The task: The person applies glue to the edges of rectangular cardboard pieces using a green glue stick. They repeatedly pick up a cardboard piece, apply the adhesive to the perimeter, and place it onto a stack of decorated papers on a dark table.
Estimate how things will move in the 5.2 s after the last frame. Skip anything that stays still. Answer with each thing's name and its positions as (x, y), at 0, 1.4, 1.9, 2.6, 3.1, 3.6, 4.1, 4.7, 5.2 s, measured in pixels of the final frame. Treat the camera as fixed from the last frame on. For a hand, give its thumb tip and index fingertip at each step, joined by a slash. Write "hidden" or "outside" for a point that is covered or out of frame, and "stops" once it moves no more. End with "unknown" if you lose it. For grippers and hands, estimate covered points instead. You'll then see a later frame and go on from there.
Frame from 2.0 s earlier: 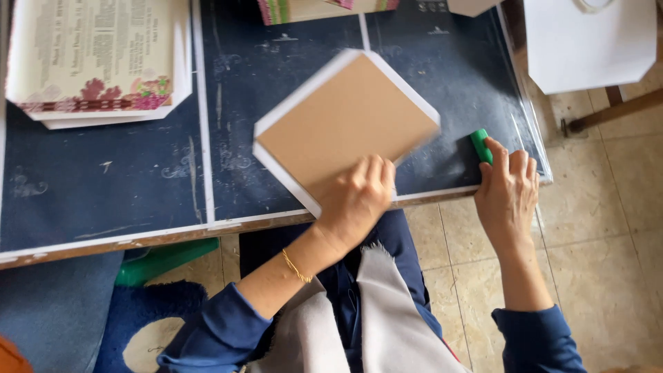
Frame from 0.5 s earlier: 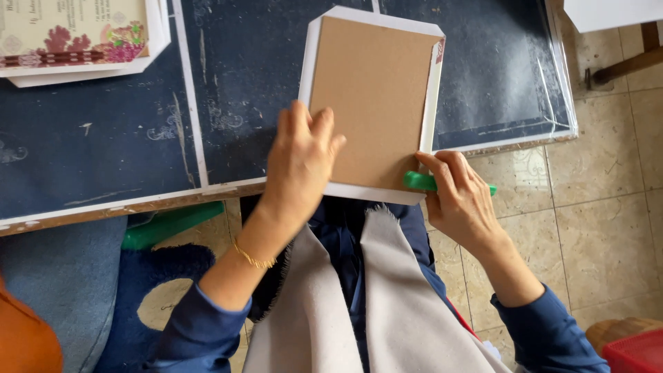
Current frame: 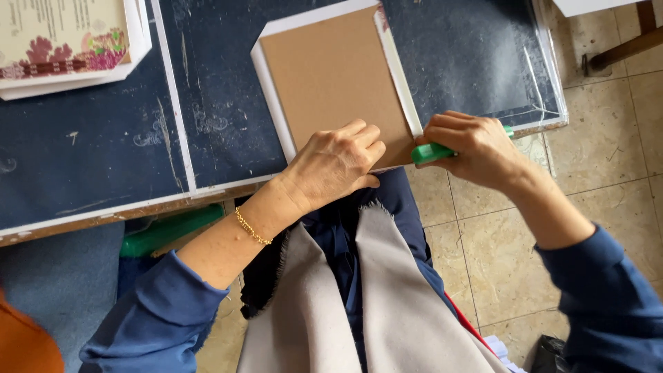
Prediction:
green plastic stick tool: (445, 148) (368, 137) (341, 161) (460, 116) (423, 70) (439, 48) (393, 164) (435, 178) (450, 114)
floral invitation card with plain cardboard back: (334, 91) (315, 65) (319, 59) (348, 104) (339, 59) (339, 64) (361, 71) (374, 96) (361, 73)
left hand: (371, 184)/(367, 153) (353, 139)/(352, 89) (297, 42)/(297, 17) (377, 181)/(366, 141) (387, 108)/(366, 41) (342, 148)/(339, 96) (289, 92)/(306, 77) (372, 189)/(348, 157) (384, 168)/(368, 127)
right hand: (417, 158)/(426, 145) (370, 130)/(368, 109) (332, 173)/(333, 142) (434, 140)/(455, 125) (420, 83)/(418, 59) (431, 66)/(432, 43) (378, 174)/(382, 137) (436, 169)/(432, 151) (427, 135)/(446, 109)

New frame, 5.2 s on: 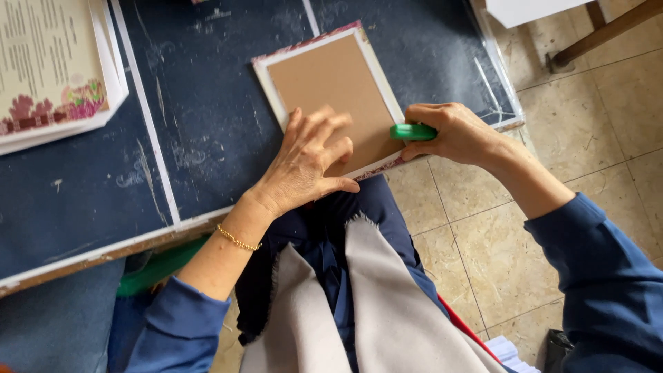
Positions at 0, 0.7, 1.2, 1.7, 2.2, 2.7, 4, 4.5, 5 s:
green plastic stick tool: (416, 132) (363, 126) (325, 161) (441, 72) (443, 80) (248, 60) hidden (427, 47) (450, 71)
floral invitation card with plain cardboard back: (331, 104) (305, 66) (308, 67) (306, 127) (311, 114) (310, 119) hidden hidden hidden
floral invitation card with handwriting on cardboard back: (50, 62) (50, 62) (50, 62) (50, 62) (50, 62) (50, 62) (26, 82) (166, 111) (314, 143)
left hand: (361, 188)/(342, 152) (357, 131)/(341, 90) (307, 127)/(330, 109) (345, 193)/(340, 181) (250, 62)/(225, 19) (320, 221)/(328, 210) (118, 69)/(93, 53) (50, 31)/(66, 24) (284, 111)/(288, 92)
right hand: (398, 153)/(412, 128) (369, 130)/(364, 108) (331, 173)/(324, 151) (440, 84)/(451, 69) (444, 87)/(448, 71) (262, 68)/(253, 53) unknown

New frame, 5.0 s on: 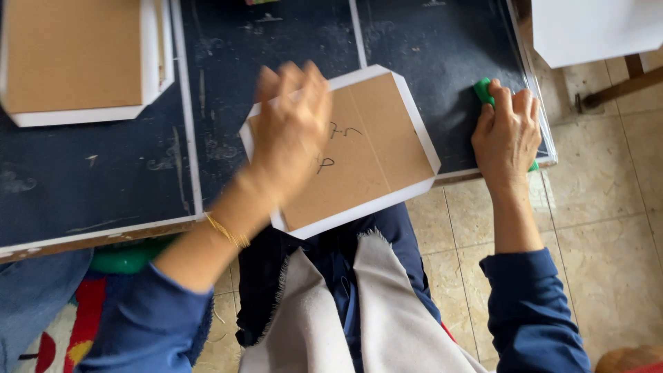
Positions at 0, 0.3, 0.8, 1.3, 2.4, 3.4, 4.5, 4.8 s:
green plastic stick tool: (488, 97) (483, 99) (407, 99) (391, 93) (414, 204) (401, 121) (438, 194) (440, 149)
floral invitation card with handwriting on cardboard back: (340, 151) (336, 147) (316, 118) (312, 99) (341, 143) (323, 95) (350, 152) (351, 149)
left hand: (316, 115)/(323, 98) (364, 178)/(367, 188) (373, 152)/(365, 108) (335, 171)/(328, 122) (362, 203)/(369, 188) (366, 169)/(362, 123) (366, 197)/(364, 187) (379, 215)/(368, 170)
right hand: (491, 109)/(492, 89) (487, 114)/(490, 89) (414, 108)/(412, 91) (392, 116)/(391, 93) (402, 208)/(408, 182) (408, 140)/(403, 117) (438, 191)/(440, 184) (427, 178)/(445, 160)

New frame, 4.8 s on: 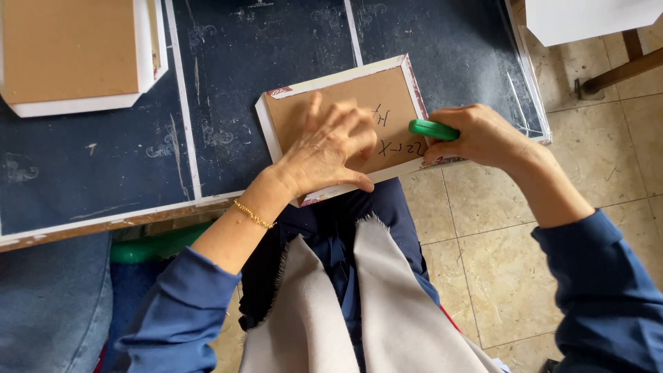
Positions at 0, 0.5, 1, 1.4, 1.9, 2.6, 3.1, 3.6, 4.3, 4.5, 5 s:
green plastic stick tool: (435, 130) (423, 79) (406, 90) (403, 90) (393, 191) (439, 153) (433, 111) (395, 124) (343, 140) (310, 213) (337, 224)
floral invitation card with handwriting on cardboard back: (347, 130) (333, 86) (333, 90) (336, 86) (358, 102) (367, 108) (345, 73) stops
left hand: (376, 196)/(364, 152) (382, 127)/(367, 71) (343, 162)/(337, 116) (329, 142)/(335, 116) (300, 128)/(311, 114) (369, 184)/(365, 167) (382, 138)/(376, 91) (368, 148)/(364, 106) (336, 120)/(352, 115) (389, 124)/(389, 101) (404, 110)/(396, 93)
right hand: (423, 159)/(440, 140) (429, 99)/(421, 80) (406, 110)/(403, 86) (401, 117)/(398, 89) (393, 183)/(393, 165) (418, 168)/(434, 154) (439, 121)/(438, 99) (399, 137)/(403, 111) (357, 156)/(360, 132) (311, 218)/(316, 210) (342, 235)/(348, 226)

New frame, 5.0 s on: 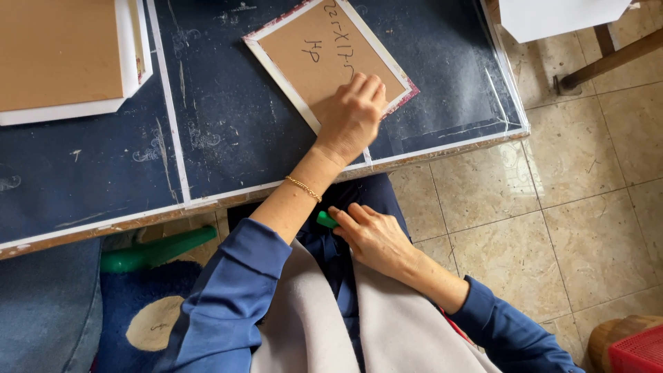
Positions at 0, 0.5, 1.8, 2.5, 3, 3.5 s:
green plastic stick tool: (328, 220) (334, 243) (380, 127) (303, 48) (448, 51) (445, 53)
floral invitation card with handwriting on cardboard back: (331, 67) (343, 113) (308, 121) (309, 122) (329, 149) outside
left hand: (390, 106)/(381, 89) (357, 169)/(369, 164) (261, 181)/(234, 122) (259, 187)/(236, 123) (311, 135)/(285, 103) outside
right hand: (334, 230)/(339, 221) (338, 250)/(342, 241) (389, 126)/(378, 115) (316, 58)/(304, 42) (444, 63)/(455, 48) (446, 62)/(453, 51)

